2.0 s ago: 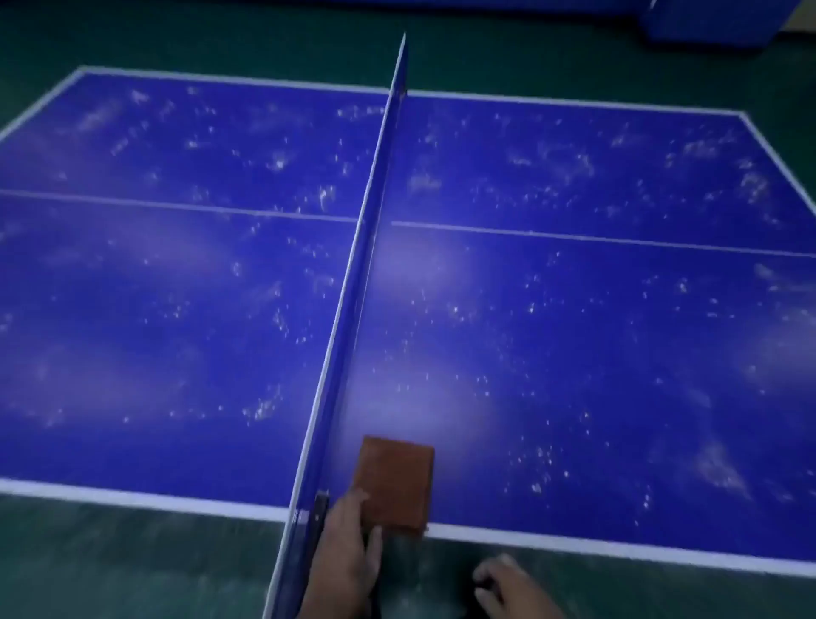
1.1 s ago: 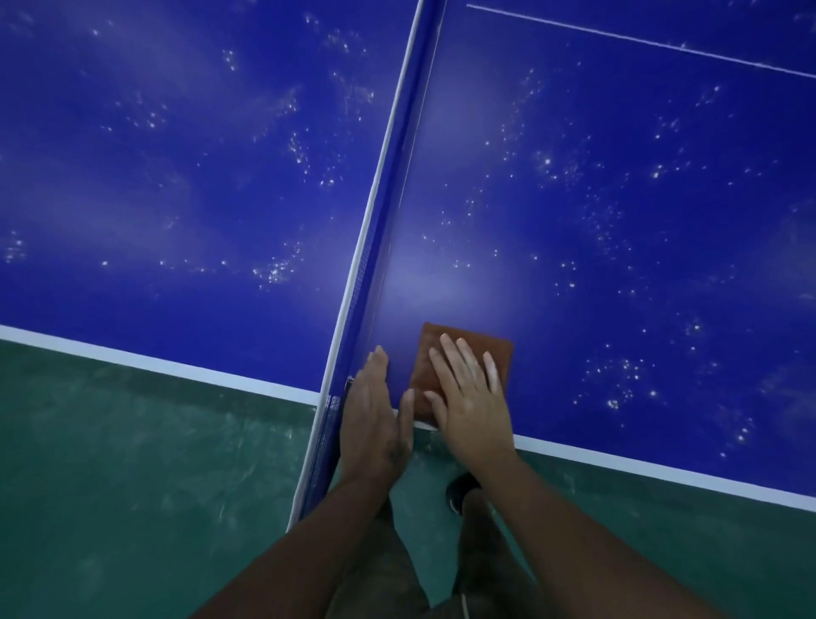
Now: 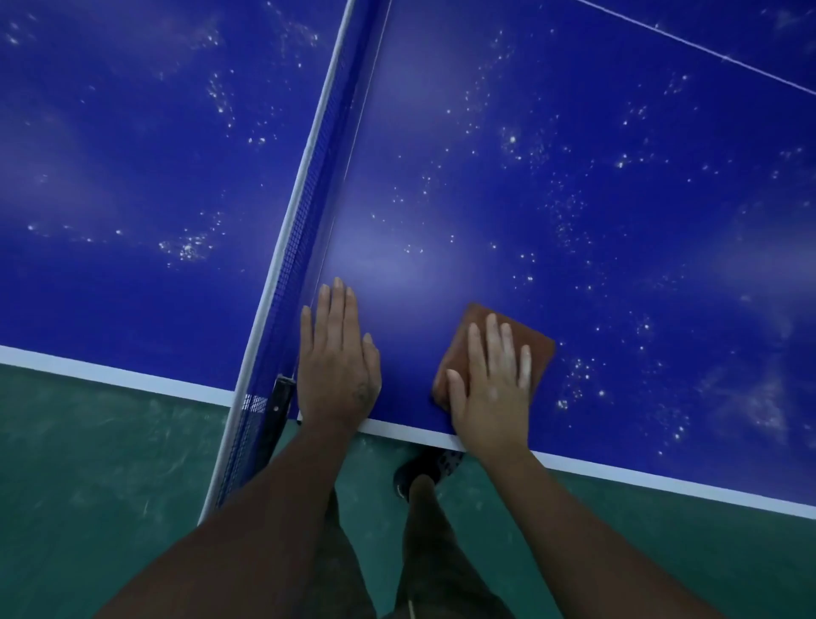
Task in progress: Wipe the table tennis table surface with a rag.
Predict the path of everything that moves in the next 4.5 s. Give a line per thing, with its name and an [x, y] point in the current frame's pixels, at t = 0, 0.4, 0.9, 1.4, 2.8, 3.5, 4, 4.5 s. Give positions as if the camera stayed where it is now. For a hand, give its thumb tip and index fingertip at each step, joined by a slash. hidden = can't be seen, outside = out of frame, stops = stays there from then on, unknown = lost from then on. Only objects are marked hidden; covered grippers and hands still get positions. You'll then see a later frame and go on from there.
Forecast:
brown folded rag: [493, 362] [417, 284] [491, 298] [528, 285] [419, 192] [465, 179] [536, 192] [540, 150]
left hand: [359, 336]/[338, 292] [358, 335]/[338, 292] [359, 333]/[337, 291] [358, 332]/[337, 293] [363, 325]/[346, 285] [403, 213]/[381, 182] stops
right hand: [458, 365]/[482, 325] [386, 287]/[397, 245] [457, 301]/[474, 260] [497, 287]/[515, 249] [384, 190]/[406, 147] [428, 179]/[454, 134] [497, 197]/[522, 151] [507, 149]/[531, 109]

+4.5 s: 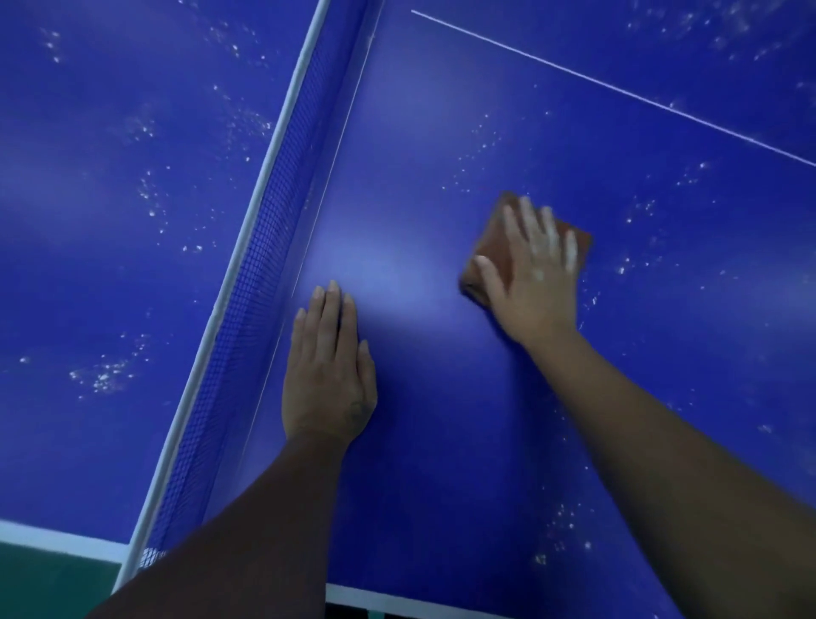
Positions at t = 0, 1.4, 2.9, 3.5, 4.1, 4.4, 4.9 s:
brown folded rag: [525, 259] [546, 194] [637, 143] [687, 162] [703, 223] [628, 212] [689, 254]
left hand: [354, 339]/[334, 295] [399, 270]/[359, 223] [400, 275]/[359, 226] [401, 272]/[361, 224] [444, 332]/[401, 288] [439, 331]/[399, 289] [437, 331]/[400, 287]
right hand: [486, 257]/[516, 209] [513, 185]/[538, 142] [605, 122]/[642, 95] [657, 137]/[700, 118] [673, 200]/[709, 178] [598, 192]/[635, 163] [665, 231]/[702, 215]

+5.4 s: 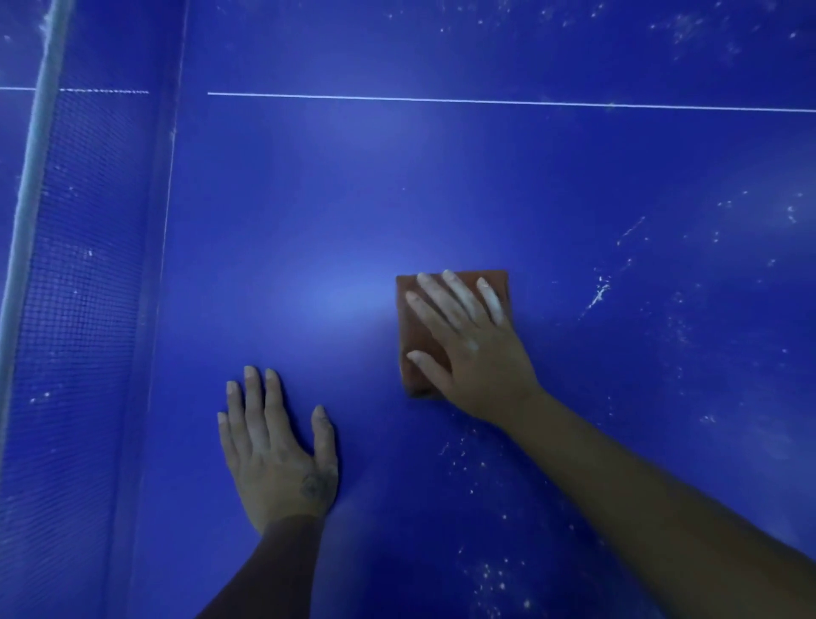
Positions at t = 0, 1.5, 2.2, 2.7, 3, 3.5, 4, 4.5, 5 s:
brown folded rag: [455, 332] [545, 399] [574, 472] [505, 519] [536, 526] [484, 571] outside outside [521, 607]
left hand: [309, 410]/[257, 378] [308, 407]/[257, 378] [301, 522]/[263, 472] [300, 526]/[261, 476] [300, 529]/[263, 479] [300, 531]/[261, 483] [325, 584]/[286, 535] stops
right hand: [417, 343]/[421, 287] [504, 392]/[530, 345] [536, 454]/[582, 415] [463, 514]/[487, 458] [495, 506]/[544, 465] [441, 567]/[462, 506] outside/[448, 618] outside/[426, 609] [477, 603]/[502, 545]

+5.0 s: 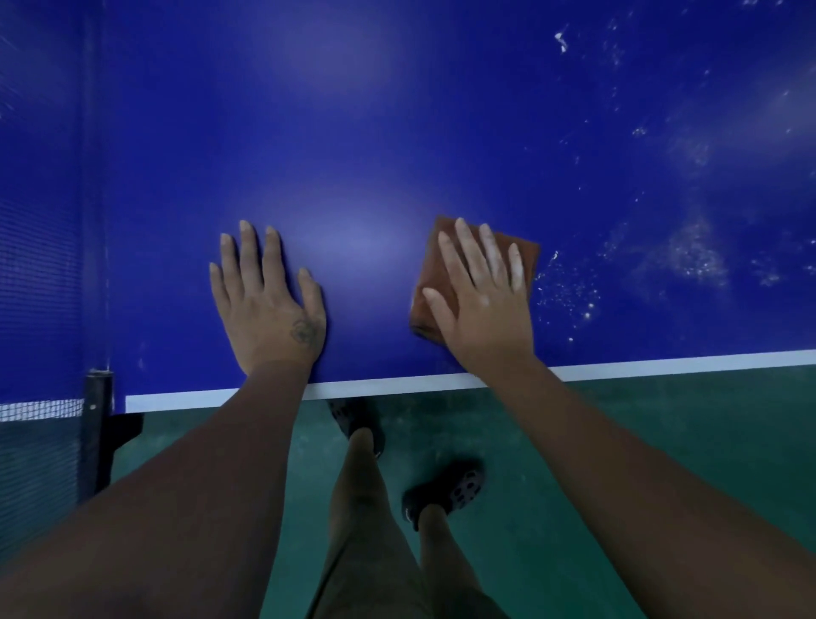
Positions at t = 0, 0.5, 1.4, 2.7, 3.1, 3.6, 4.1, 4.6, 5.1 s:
brown folded rag: [474, 285] [474, 306] [565, 292] [583, 262] [583, 250] [622, 234] [563, 199] [504, 184] [561, 161]
left hand: [296, 267]/[256, 228] [305, 270]/[268, 234] [415, 235]/[375, 196] stops
right hand: [435, 285]/[456, 235] [435, 297]/[470, 252] [528, 283]/[558, 243] [542, 260]/[558, 210] [545, 240]/[579, 198] [581, 229]/[607, 186] [527, 203]/[531, 154] [470, 176]/[471, 133] [526, 154]/[536, 108]

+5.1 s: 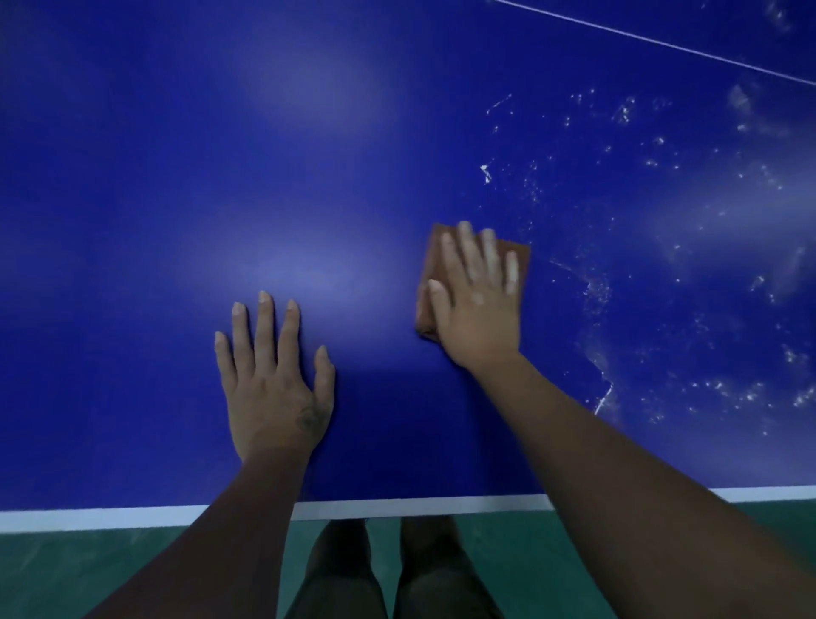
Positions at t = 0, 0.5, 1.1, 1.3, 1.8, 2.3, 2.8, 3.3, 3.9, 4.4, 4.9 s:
brown folded rag: [472, 288] [545, 264] [564, 207] [532, 201] [564, 147] [520, 105] [460, 60] [607, 73] [637, 77] [536, 103] [583, 132]
left hand: [316, 346]/[279, 301] [343, 295]/[309, 259] [407, 172]/[368, 138] [400, 174]/[371, 135] [401, 174]/[368, 137] [403, 179]/[369, 140] [406, 179]/[368, 143] [403, 181]/[368, 143] [403, 181]/[368, 141] [407, 179]/[371, 139] [418, 202]/[383, 160]
right hand: [439, 278]/[453, 234] [516, 254]/[532, 214] [536, 197]/[550, 161] [503, 192]/[515, 154] [538, 133]/[555, 103] [490, 95]/[497, 58] [431, 44]/[440, 10] [583, 52]/[606, 31] [615, 56]/[637, 36] [507, 90]/[514, 57] [557, 116]/[576, 84]

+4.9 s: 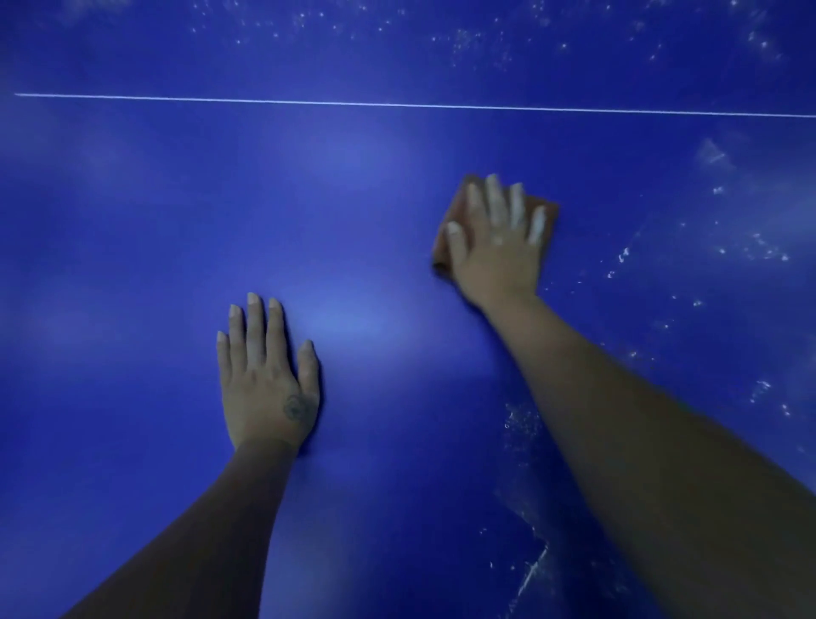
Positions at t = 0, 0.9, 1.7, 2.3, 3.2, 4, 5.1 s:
brown folded rag: [495, 234] [467, 299] [488, 341] [476, 373] [487, 425] [561, 455] [550, 617]
left hand: [299, 341]/[260, 302] [323, 390]/[282, 352] [321, 388]/[280, 352] [322, 387]/[281, 350] [322, 389]/[281, 351] [316, 526]/[288, 471] [317, 532]/[289, 474]
right hand: [457, 224]/[481, 184] [428, 293]/[441, 249] [450, 341]/[458, 293] [436, 361]/[461, 315] [447, 421]/[460, 370] [523, 436]/[548, 389] [510, 588]/[539, 534]

